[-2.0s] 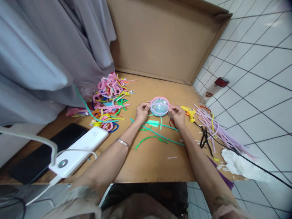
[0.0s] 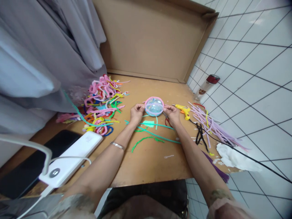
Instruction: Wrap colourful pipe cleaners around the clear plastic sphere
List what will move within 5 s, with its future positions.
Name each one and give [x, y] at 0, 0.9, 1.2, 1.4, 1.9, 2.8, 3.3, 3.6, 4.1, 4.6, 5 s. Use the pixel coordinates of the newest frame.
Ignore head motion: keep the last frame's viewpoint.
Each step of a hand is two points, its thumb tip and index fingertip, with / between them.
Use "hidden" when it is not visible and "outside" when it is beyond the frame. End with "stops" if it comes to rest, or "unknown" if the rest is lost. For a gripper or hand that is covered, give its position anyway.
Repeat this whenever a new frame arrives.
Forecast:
lavender pipe cleaner loop: [154, 108] [155, 109] [155, 108] [155, 108] [155, 108] [153, 113] [152, 113] [152, 116] [153, 116] [153, 114] [153, 112]
right hand: [162, 108]/[164, 108] [162, 109]/[165, 107] [161, 109]/[163, 106] [162, 109]/[163, 104] [167, 104]/[162, 103] [153, 112]/[161, 101] [153, 112]/[162, 100] unknown

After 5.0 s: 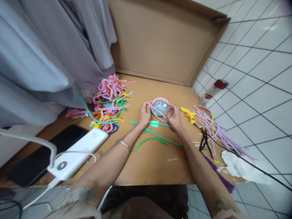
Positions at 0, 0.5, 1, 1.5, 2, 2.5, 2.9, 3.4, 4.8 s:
lavender pipe cleaner loop: [159, 114] [159, 115] [159, 114] [160, 113] [162, 116] [163, 118] stops
left hand: [150, 103]/[151, 107] [151, 103]/[151, 107] [151, 103]/[151, 106] [151, 103]/[150, 107] [160, 108]/[158, 112] [159, 108]/[160, 107] [162, 110]/[161, 113] stops
right hand: [164, 113]/[167, 105] [161, 113]/[166, 102] [163, 112]/[167, 102] [166, 110]/[168, 103] [161, 111]/[159, 114] [162, 111]/[160, 114] stops

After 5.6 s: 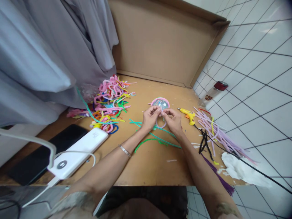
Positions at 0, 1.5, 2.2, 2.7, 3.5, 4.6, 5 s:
lavender pipe cleaner loop: [161, 121] [164, 123] [162, 122] [161, 124] [159, 120] [157, 116] [157, 117]
yellow hot glue gun: [189, 115] [189, 115] [189, 115] [187, 113] [179, 104] [172, 104] [172, 104]
left hand: [163, 109]/[161, 111] [163, 110]/[161, 112] [163, 110]/[162, 112] [165, 111]/[163, 115] [158, 106]/[158, 111] stops
right hand: [162, 112]/[161, 113] [167, 110]/[166, 113] [170, 110]/[168, 111] [183, 114]/[194, 115] [174, 108]/[179, 109] [167, 110]/[172, 110] [167, 110]/[171, 110]

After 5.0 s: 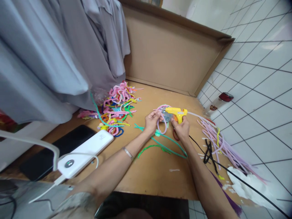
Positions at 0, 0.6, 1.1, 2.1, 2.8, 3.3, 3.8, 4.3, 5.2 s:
yellow hot glue gun: [177, 113] [177, 112] [178, 112] [178, 112] [177, 112] [178, 112] [183, 111] [196, 119] [194, 125]
right hand: [172, 118]/[176, 118] [172, 118]/[176, 118] [173, 118]/[176, 118] [173, 118]/[177, 119] [172, 118]/[176, 119] [173, 118]/[177, 118] [177, 117]/[181, 117] [192, 123]/[196, 124] [173, 118]/[172, 119]

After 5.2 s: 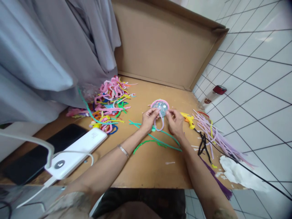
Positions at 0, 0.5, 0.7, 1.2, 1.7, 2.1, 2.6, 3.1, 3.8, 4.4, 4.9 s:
left hand: [161, 110]/[159, 111] [162, 111]/[161, 112] [161, 111]/[160, 112] [162, 112]/[161, 113] [162, 112]/[161, 114] [163, 112]/[161, 114] [163, 112]/[160, 115] [166, 114]/[162, 117] stops
right hand: [168, 112]/[167, 113] [165, 113]/[163, 117] [164, 114]/[162, 118] [162, 115]/[161, 117] [162, 115]/[161, 118] [162, 115]/[161, 118] [161, 116]/[161, 119] [165, 114]/[163, 114] [166, 114]/[165, 115] [166, 115]/[166, 116] [168, 114]/[165, 113]

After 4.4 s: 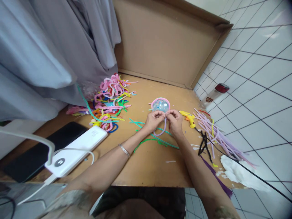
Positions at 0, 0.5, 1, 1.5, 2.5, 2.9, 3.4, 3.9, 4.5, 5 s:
lavender pipe cleaner loop: [161, 126] [160, 126] [160, 126] [161, 126] [161, 126] [161, 126] [161, 126] [163, 123] [166, 119] [163, 114]
left hand: [168, 115]/[164, 117] [167, 113]/[164, 116] [167, 113]/[163, 117] [168, 115]/[164, 117] [166, 113]/[163, 117] [165, 112]/[162, 116] [161, 109]/[157, 108] [167, 113]/[164, 116] [163, 110]/[161, 114] [160, 106]/[157, 113]

